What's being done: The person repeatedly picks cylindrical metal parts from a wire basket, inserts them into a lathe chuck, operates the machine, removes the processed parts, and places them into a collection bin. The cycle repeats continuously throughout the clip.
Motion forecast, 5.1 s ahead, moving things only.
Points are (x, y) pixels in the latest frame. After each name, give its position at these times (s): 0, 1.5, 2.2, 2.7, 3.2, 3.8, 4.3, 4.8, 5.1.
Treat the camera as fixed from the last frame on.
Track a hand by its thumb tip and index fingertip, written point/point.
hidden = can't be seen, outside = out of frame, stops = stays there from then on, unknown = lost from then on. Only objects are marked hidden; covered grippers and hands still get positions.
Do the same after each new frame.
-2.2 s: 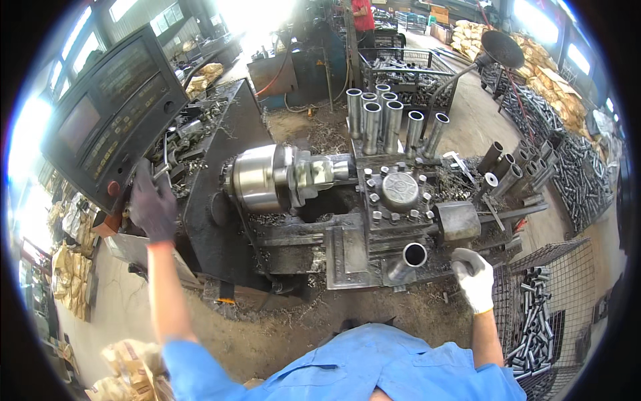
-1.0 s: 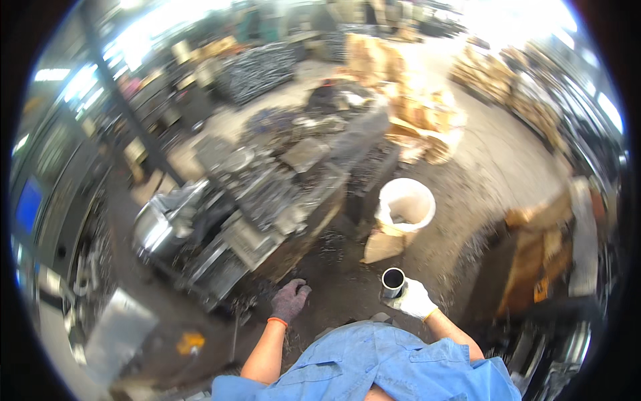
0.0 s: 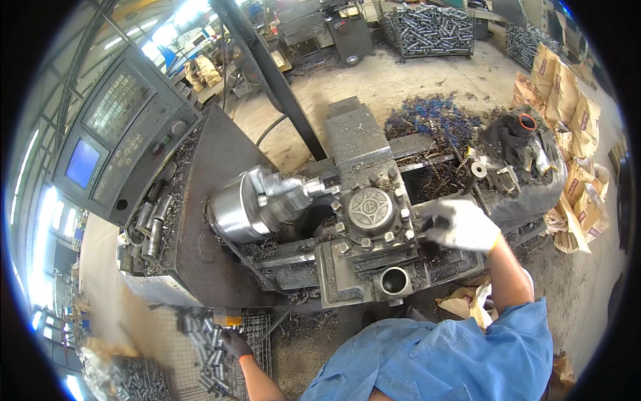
flared steel tube: (394, 285) (394, 285) (394, 285) (394, 285) (393, 278) (287, 290) (319, 168) (328, 184) (306, 188)
flared steel tube: (309, 187) (358, 117) (333, 289) (486, 323) hidden hidden hidden hidden hidden
steel half sleeve: hidden (368, 128) (340, 291) (310, 305) (331, 314) (283, 290) (329, 168) (314, 192) hidden
steel half sleeve: hidden (366, 120) (337, 292) (343, 285) (343, 285) (319, 270) (326, 161) (313, 185) hidden
left hand: (228, 328)/(228, 328) (264, 219)/(235, 197) (334, 276)/(337, 268) (296, 286)/(320, 287) (319, 294)/(340, 293) (262, 268)/(286, 261) (260, 281)/(268, 269) (230, 335)/(240, 330) (235, 330)/(242, 329)
right hand: (430, 237)/(423, 214) (363, 152)/(371, 118) (346, 313)/(361, 292) (479, 338)/(478, 340) (388, 293)/(395, 263) (314, 281)/(327, 264) (348, 167)/(332, 151) (350, 192)/(351, 178) (327, 189)/(314, 162)

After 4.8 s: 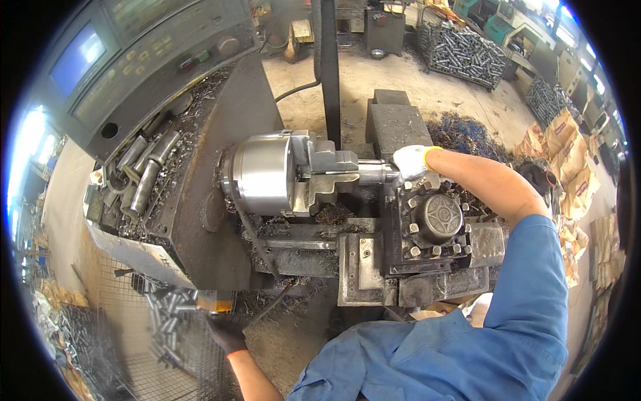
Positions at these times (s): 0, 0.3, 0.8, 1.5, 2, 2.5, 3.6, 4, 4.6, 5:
flared steel tube: (369, 171) (346, 169) (355, 176) (355, 176) hidden hidden hidden hidden hidden hidden
flared steel tube: hidden hidden hidden hidden hidden hidden hidden hidden (166, 393) outside
left hand: (206, 315)/(218, 311) (213, 310)/(220, 310) (202, 219)/(178, 194) (278, 351)/(272, 347) outside outside outside outside outside/(181, 394) outside
right hand: (390, 187)/(391, 173) (371, 177)/(359, 143) (403, 296)/(395, 282) (335, 330)/(330, 327) outside/(286, 400) outside (156, 289)/(162, 284) (156, 284)/(162, 279) (170, 390)/(167, 389) outside

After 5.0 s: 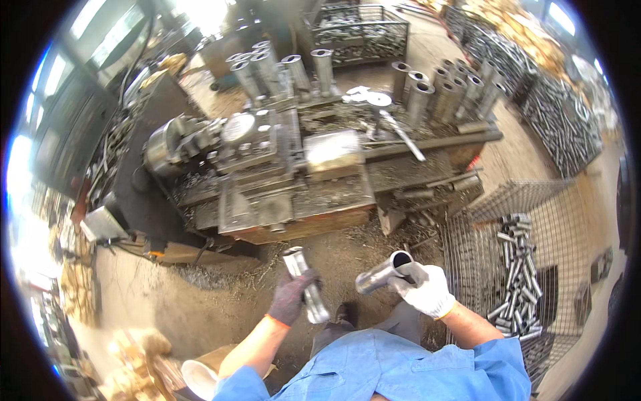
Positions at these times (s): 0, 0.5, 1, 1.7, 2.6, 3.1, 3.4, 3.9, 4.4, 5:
flared steel tube: (212, 129) (212, 129) (212, 129) (212, 129) (216, 132) (222, 128) (233, 75) (167, 207) (229, 227) (257, 185)
flared steel tube: (306, 286) (209, 184) stops
flared steel tube: (384, 273) (261, 194) (251, 193) (251, 193) (251, 193) (251, 193) (251, 193) (251, 193) (251, 193) (226, 209)
steel half sleeve: hidden hidden hidden hidden hidden (236, 139) (254, 83) (193, 222) (218, 243) (229, 222)
steel half sleeve: hidden hidden hidden hidden hidden (240, 131) (261, 76) (197, 211) (215, 209) (215, 209)
left hand: (311, 273)/(310, 268) (237, 192)/(226, 175) (195, 176)/(167, 152) (181, 141)/(167, 125) (179, 143)/(167, 128) (178, 145)/(166, 129) (180, 147)/(168, 132) (177, 204)/(197, 189) (202, 225)/(221, 225) (246, 224)/(227, 195)
right hand: (389, 285)/(396, 272) (258, 207)/(266, 201) (235, 115)/(258, 111) (204, 51)/(219, 38) (247, 131)/(244, 133) (249, 138)/(257, 129) (253, 98)/(267, 81) (187, 225)/(206, 230) (246, 258)/(257, 242) (266, 219)/(273, 194)

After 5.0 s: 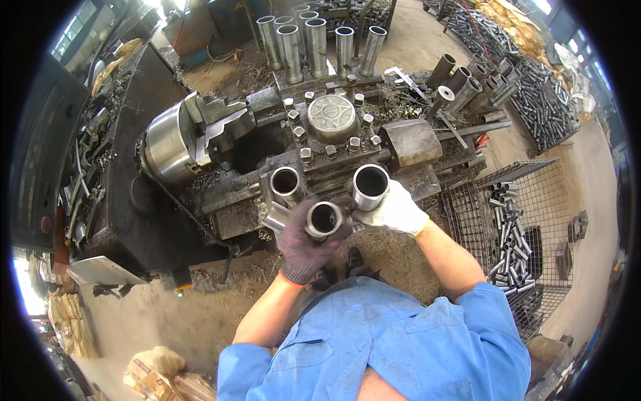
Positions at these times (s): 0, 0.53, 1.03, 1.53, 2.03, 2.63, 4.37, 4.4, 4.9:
flared steel tube: (370, 188) (360, 194) (360, 194) (360, 194) (360, 194) (360, 194) outside outside outside
flared steel tube: (324, 221) (252, 259) (239, 223) (276, 92) (259, 114) (248, 115) hidden hidden hidden
steel half sleeve: (319, 235) (247, 264) (239, 231) (285, 94) (246, 126) hidden hidden hidden hidden
steel half sleeve: (277, 218) (283, 219) (246, 218) (281, 88) (244, 118) hidden hidden hidden hidden
left hand: (342, 232)/(310, 201) (214, 247)/(248, 233) (195, 248)/(224, 212) (242, 255)/(230, 242) (206, 293)/(211, 288) (185, 297)/(197, 295) outside/(348, 400) outside (475, 378)/(479, 369)
right hand: (355, 220)/(353, 190) (304, 236)/(305, 224) (247, 258)/(264, 229) (310, 88)/(289, 72) (285, 124)/(275, 106) (272, 102)/(262, 77) (327, 389)/(310, 385) (333, 398)/(317, 396) outside

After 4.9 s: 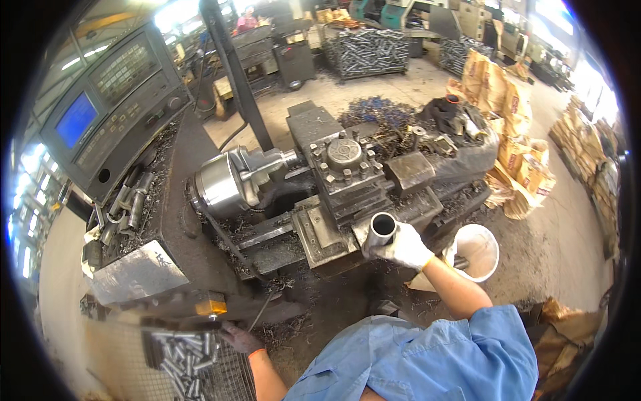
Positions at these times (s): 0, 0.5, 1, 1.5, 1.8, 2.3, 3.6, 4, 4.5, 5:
flared steel tube: (283, 161) (283, 161) (283, 161) (287, 163) (292, 162) (297, 174) hidden hidden hidden hidden
flared steel tube: (379, 234) (373, 213) (373, 213) (373, 213) (373, 213) hidden (365, 221) (285, 265) (271, 156) (288, 166)
steel half sleeve: hidden hidden hidden hidden hidden (310, 185) (320, 269) (290, 265) (281, 164) (277, 175)
steel half sleeve: hidden hidden hidden hidden hidden (310, 172) (326, 236) (321, 235) (280, 150) (275, 170)
left hand: (226, 323)/(221, 323) (218, 315)/(220, 312) (234, 187)/(216, 159) (234, 181)/(216, 156) (237, 177)/(220, 154) (285, 208)/(259, 176) (305, 246)/(323, 247) (265, 247)/(287, 247) (250, 241)/(252, 231) (216, 334)/(227, 334)
right hand: (373, 253)/(375, 232) (374, 157)/(365, 151) (330, 127)/(334, 127) (306, 175)/(308, 172) (314, 171)/(314, 160) (318, 206)/(323, 185) (360, 243)/(357, 230) (321, 245)/(325, 234) (300, 171)/(292, 142) (304, 173)/(301, 164)

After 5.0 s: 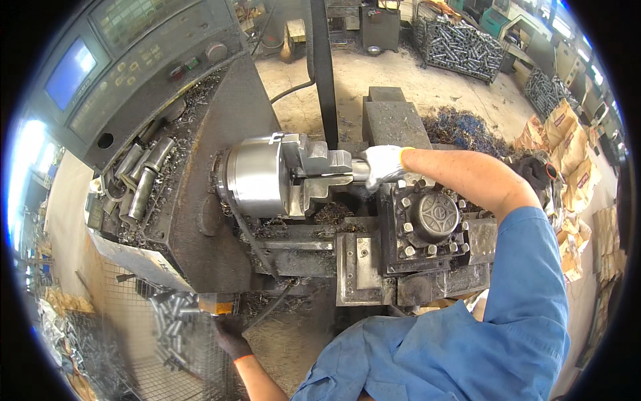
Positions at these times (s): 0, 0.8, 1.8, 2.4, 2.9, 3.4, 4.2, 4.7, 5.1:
flared steel tube: (353, 171) (341, 181) hidden hidden hidden hidden hidden hidden hidden
left hand: (213, 318)/(224, 321) (205, 308)/(184, 292) outside outside unknown
right hand: (369, 189)/(369, 171) (421, 227)/(413, 210) (320, 347)/(313, 345) outside unknown

